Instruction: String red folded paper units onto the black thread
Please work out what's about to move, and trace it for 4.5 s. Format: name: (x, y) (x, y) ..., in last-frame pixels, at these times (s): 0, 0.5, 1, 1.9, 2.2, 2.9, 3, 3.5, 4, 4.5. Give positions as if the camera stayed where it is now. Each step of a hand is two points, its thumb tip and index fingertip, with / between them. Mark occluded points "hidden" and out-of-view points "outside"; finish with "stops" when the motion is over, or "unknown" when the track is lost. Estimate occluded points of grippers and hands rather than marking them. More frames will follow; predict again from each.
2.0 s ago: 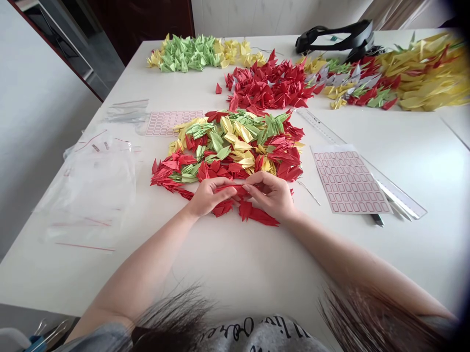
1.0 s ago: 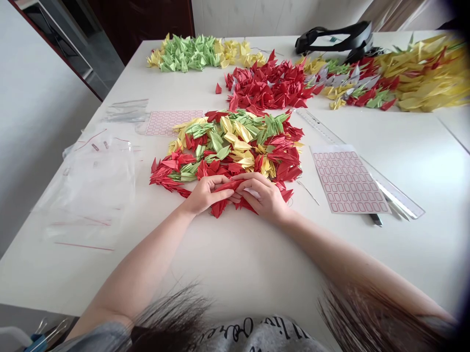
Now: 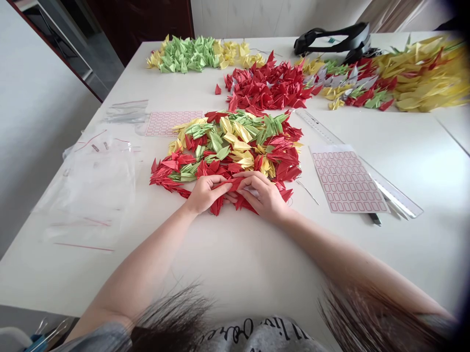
left hand: (235, 184)/(235, 187) (236, 185)/(237, 189) (238, 188)/(236, 189) (240, 191)/(238, 195) (243, 193)/(240, 197) (236, 182)/(232, 192) (235, 181)/(233, 191) (238, 184)/(235, 195) (238, 185)/(234, 196) (241, 189)/(238, 183)
right hand: (241, 190)/(240, 191) (240, 188)/(237, 189) (238, 186)/(240, 188) (236, 191)/(247, 185) (238, 190)/(246, 186) (252, 181)/(253, 185) (254, 180)/(256, 190) (238, 182)/(248, 195) (240, 182)/(248, 196) (240, 183)/(247, 199)

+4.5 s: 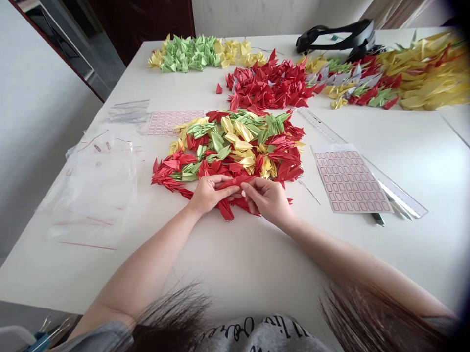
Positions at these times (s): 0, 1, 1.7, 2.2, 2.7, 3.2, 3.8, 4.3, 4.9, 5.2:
string of red folded paper units: (236, 192) (235, 195) (235, 196) (237, 196) (238, 199) (238, 201) (238, 204) (237, 204) (237, 199) (239, 200)
left hand: (243, 188)/(239, 183) (241, 192)/(240, 192) (236, 180)/(238, 191) (244, 193)/(240, 190) (246, 203)/(238, 201) (248, 202)/(241, 201) (243, 196)/(239, 203) (243, 194)/(239, 200) (231, 180)/(231, 194) (241, 185)/(238, 193)
right hand: (241, 183)/(249, 199) (244, 189)/(237, 193) (244, 186)/(239, 187) (242, 183)/(245, 192) (240, 199)/(243, 201) (240, 204)/(246, 204) (240, 207)/(246, 207) (240, 205)/(247, 201) (243, 185)/(249, 192) (243, 185)/(247, 194)

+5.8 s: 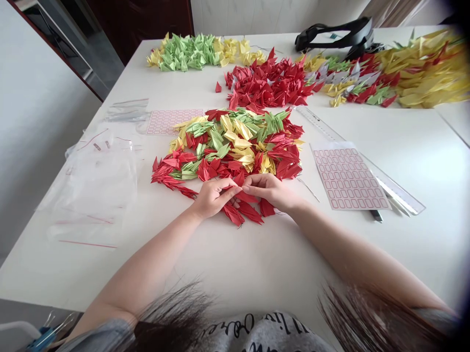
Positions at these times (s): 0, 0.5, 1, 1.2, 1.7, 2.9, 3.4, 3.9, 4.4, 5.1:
string of red folded paper units: (239, 202) (238, 200) (238, 198) (238, 198) (238, 199) (237, 199) (237, 195) (232, 194) stops
left hand: (242, 189)/(238, 194) (240, 183)/(236, 193) (238, 181)/(235, 190) (238, 180)/(236, 187) (239, 184)/(237, 190) (240, 184)/(233, 187) (236, 179)/(236, 183) (231, 172)/(235, 196) (239, 182)/(233, 190) (241, 186)/(235, 192)
right hand: (241, 190)/(247, 196) (238, 185)/(244, 191) (242, 181)/(244, 190) (241, 183)/(242, 187) (241, 181)/(241, 189) (237, 185)/(240, 187) (243, 180)/(244, 187) (244, 192)/(237, 192) (240, 190)/(236, 188) (239, 192)/(237, 188)

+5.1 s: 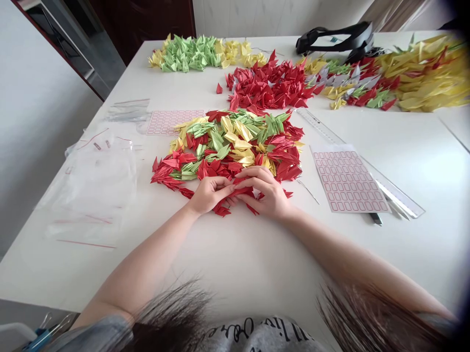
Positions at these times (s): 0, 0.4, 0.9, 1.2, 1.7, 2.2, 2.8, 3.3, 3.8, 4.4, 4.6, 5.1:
left hand: (240, 187)/(235, 194) (242, 187)/(233, 193) (242, 192)/(236, 194) (235, 181)/(231, 186) (240, 189)/(233, 193) (244, 196)/(239, 196) (241, 196)/(237, 201) (240, 188)/(227, 197) (243, 195)/(228, 198) (241, 201)/(232, 203) (240, 193)/(232, 199) (242, 191)/(229, 199)
right hand: (238, 193)/(236, 189) (240, 192)/(237, 192) (239, 190)/(241, 191) (248, 182)/(250, 178) (237, 188)/(237, 193) (237, 191)/(245, 195) (237, 190)/(240, 195) (236, 188)/(245, 195) (235, 192)/(248, 197) (236, 188)/(251, 200) (237, 188)/(251, 202) (231, 199)/(250, 203)

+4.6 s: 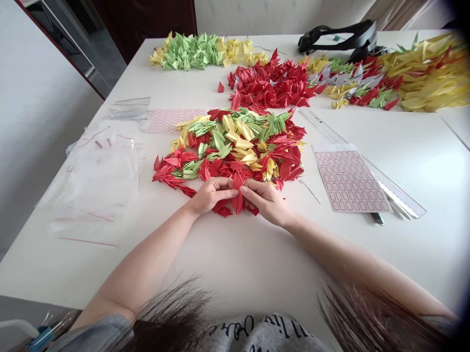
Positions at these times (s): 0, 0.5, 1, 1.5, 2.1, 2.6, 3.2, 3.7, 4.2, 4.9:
left hand: (242, 192)/(234, 197) (244, 189)/(231, 197) (242, 189)/(232, 200) (245, 193)/(228, 200) (245, 201)/(232, 206) (244, 189)/(229, 198) (241, 186)/(228, 195) (239, 182)/(228, 196) (237, 186)/(229, 195) (226, 178)/(224, 188)
right hand: (239, 187)/(253, 201) (233, 198)/(251, 202) (236, 196)/(248, 204) (241, 197)/(254, 203) (240, 188)/(248, 210) (237, 195)/(252, 203) (234, 195)/(240, 205) (242, 195)/(255, 205) (252, 189)/(246, 191) (251, 188)/(248, 190)

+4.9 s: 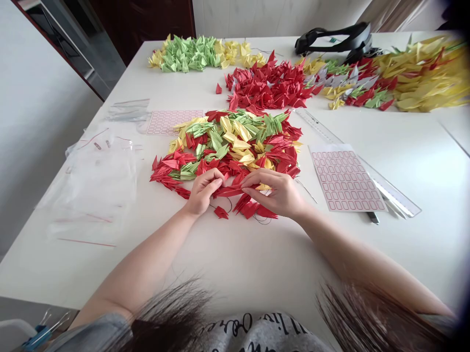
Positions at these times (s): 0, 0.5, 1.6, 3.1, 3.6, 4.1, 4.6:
string of red folded paper units: (234, 193) (235, 187) (235, 189) (235, 192) (238, 193) (238, 190) (238, 203)
left hand: (222, 179)/(221, 188) (221, 190)/(222, 183) (238, 188)/(233, 186) (240, 194)/(233, 195) (238, 192)/(235, 197) (239, 192)/(230, 198) (240, 197)/(234, 204)
right hand: (247, 188)/(244, 190) (250, 180)/(254, 179) (248, 188)/(239, 189) (243, 181)/(248, 190) (241, 185)/(248, 194) (250, 173)/(256, 173) (241, 199)/(246, 201)

